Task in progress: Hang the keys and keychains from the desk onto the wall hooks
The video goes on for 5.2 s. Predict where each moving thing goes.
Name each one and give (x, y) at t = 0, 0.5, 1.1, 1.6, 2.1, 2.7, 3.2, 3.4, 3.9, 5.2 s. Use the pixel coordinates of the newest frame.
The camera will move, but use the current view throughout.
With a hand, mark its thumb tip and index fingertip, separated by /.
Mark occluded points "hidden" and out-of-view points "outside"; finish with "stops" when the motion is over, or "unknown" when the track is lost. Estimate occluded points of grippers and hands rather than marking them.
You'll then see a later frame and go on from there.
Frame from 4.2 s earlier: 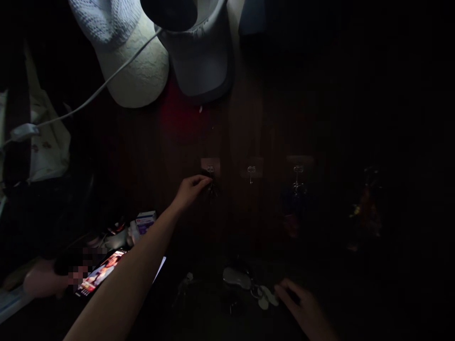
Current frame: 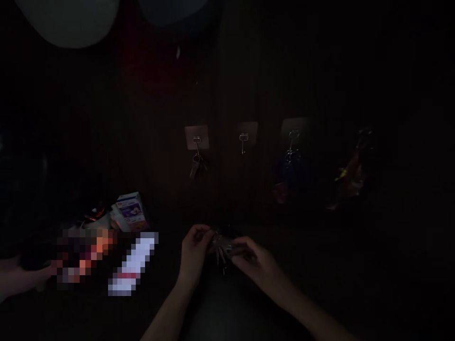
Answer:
bunch of silver keys on a ring: (220, 247) (226, 252) (232, 254) (231, 253) (229, 253) (221, 247) (192, 233) (192, 217) (195, 174) (198, 169)
left hand: (213, 231)/(211, 231) (218, 239)/(220, 238) (225, 245)/(226, 238) (222, 245)/(223, 236) (222, 245)/(222, 237) (212, 236)/(210, 233) (190, 221)/(187, 218) (187, 208)/(184, 206) (193, 158)/(189, 156) (196, 157)/(196, 154)
right hand: (234, 258)/(230, 246) (233, 254)/(233, 259) (240, 246)/(232, 255) (240, 248)/(231, 255) (238, 252)/(234, 255) (240, 257)/(236, 256) (260, 257)/(255, 261) (276, 247)/(272, 250) (280, 242)/(277, 245) (278, 244)/(276, 248)

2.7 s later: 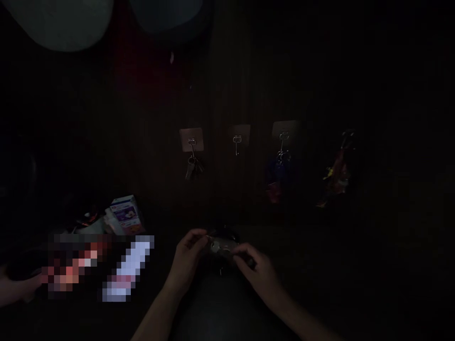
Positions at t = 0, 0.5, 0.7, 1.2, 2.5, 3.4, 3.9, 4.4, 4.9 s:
bunch of silver keys on a ring: (217, 247) (188, 235) (188, 219) (190, 175) (193, 170) stops
left hand: (208, 237)/(206, 234) (186, 222)/(183, 220) (183, 210)/(180, 207) (188, 160)/(184, 158) (191, 159)/(191, 156) (188, 212)/(191, 211) (196, 244)/(200, 243) (206, 258)/(212, 255) (222, 279)/(228, 267)
right hand: (235, 256)/(232, 256) (255, 255)/(250, 260) (270, 245)/(267, 248) (274, 240)/(271, 243) (272, 242)/(270, 246) (271, 244)/(270, 247) (271, 246)/(269, 248) (267, 248)/(263, 250) (258, 256)/(252, 256)

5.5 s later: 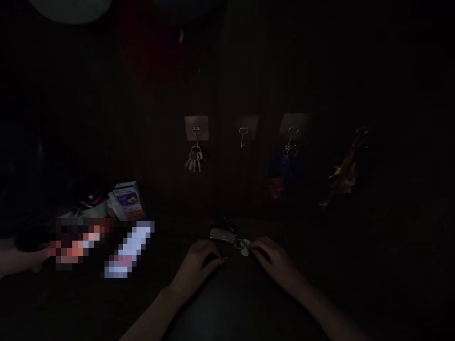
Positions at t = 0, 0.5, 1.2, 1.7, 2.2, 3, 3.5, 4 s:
black-headed key on a ring: (222, 259) (216, 247) (218, 245) (218, 249) (212, 247) (216, 243) (215, 243) (242, 185)
left hand: (222, 261)/(222, 261) (211, 241)/(213, 249) (207, 239)/(219, 241) (220, 256)/(221, 255) (212, 245)/(213, 251) (214, 245)/(212, 246) (211, 241)/(211, 244) (191, 226)/(197, 233)
right hand: (253, 249)/(247, 252) (250, 251)/(244, 253) (222, 238)/(222, 243) (218, 240)/(219, 245) (217, 243)/(215, 246) (212, 249)/(216, 250) (218, 243)/(221, 245) (241, 180)/(242, 184)

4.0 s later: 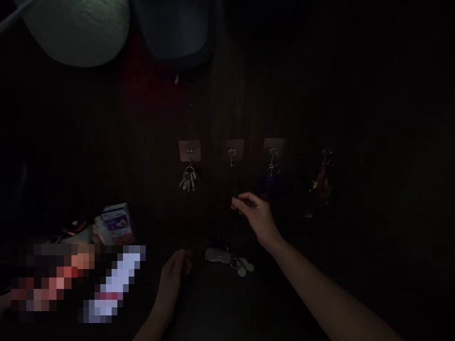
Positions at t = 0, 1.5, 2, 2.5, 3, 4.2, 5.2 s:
black-headed key on a ring: (234, 203) (231, 189) stops
black remote fob with keys: (220, 242) (220, 242) (220, 242) (219, 240) (212, 241) (195, 258) (201, 257)
left hand: (185, 248)/(191, 256) (184, 249)/(192, 256) (184, 249)/(192, 257) (185, 250)/(194, 258) (191, 253)/(195, 254) (203, 267)/(200, 258) (194, 253)/(199, 250)
right hand: (233, 199)/(234, 202) (237, 196)/(236, 189) (226, 222)/(222, 217) (221, 241)/(214, 236) (216, 235)/(212, 231) (205, 246)/(201, 244) (206, 247)/(204, 248)

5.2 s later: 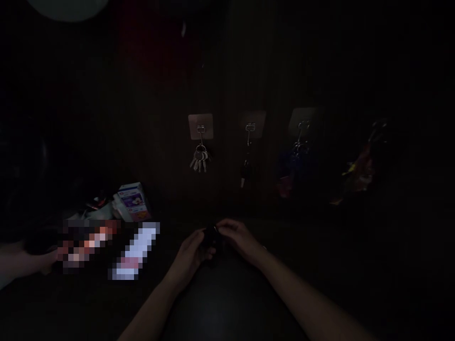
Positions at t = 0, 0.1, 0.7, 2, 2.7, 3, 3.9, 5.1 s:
black remote fob with keys: (213, 237) (212, 236) (209, 239) (209, 242) (210, 240) (209, 240) (251, 171) (248, 164)
left hand: (205, 233)/(210, 231) (203, 231)/(210, 230) (205, 233)/(211, 232) (207, 238)/(212, 231) (206, 236)/(209, 239) (206, 235)/(209, 239) (209, 234)/(210, 238) (212, 238)/(214, 242)
right hand: (218, 229)/(216, 228) (218, 229)/(215, 226) (214, 232)/(211, 225) (215, 235)/(208, 235) (215, 230)/(207, 224) (212, 232)/(211, 238) (258, 156)/(256, 162) (257, 166)/(255, 162)

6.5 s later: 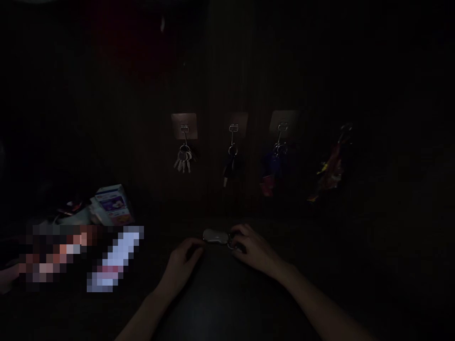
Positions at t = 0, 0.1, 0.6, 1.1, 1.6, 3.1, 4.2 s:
gray keychain with pale oval tags: (223, 238) (222, 239) (215, 245) (212, 251) (206, 256) (239, 173) (234, 169)
left hand: (201, 248)/(205, 245) (201, 248)/(206, 245) (206, 251)/(213, 249) (207, 249)/(211, 248) (201, 243)/(206, 250) (209, 263)/(216, 263) (207, 263)/(214, 265)
right hand: (235, 250)/(231, 251) (235, 250)/(230, 251) (219, 244)/(218, 248) (215, 239)/(215, 248) (215, 240)/(210, 245) (248, 151)/(244, 157) (242, 164)/(237, 159)

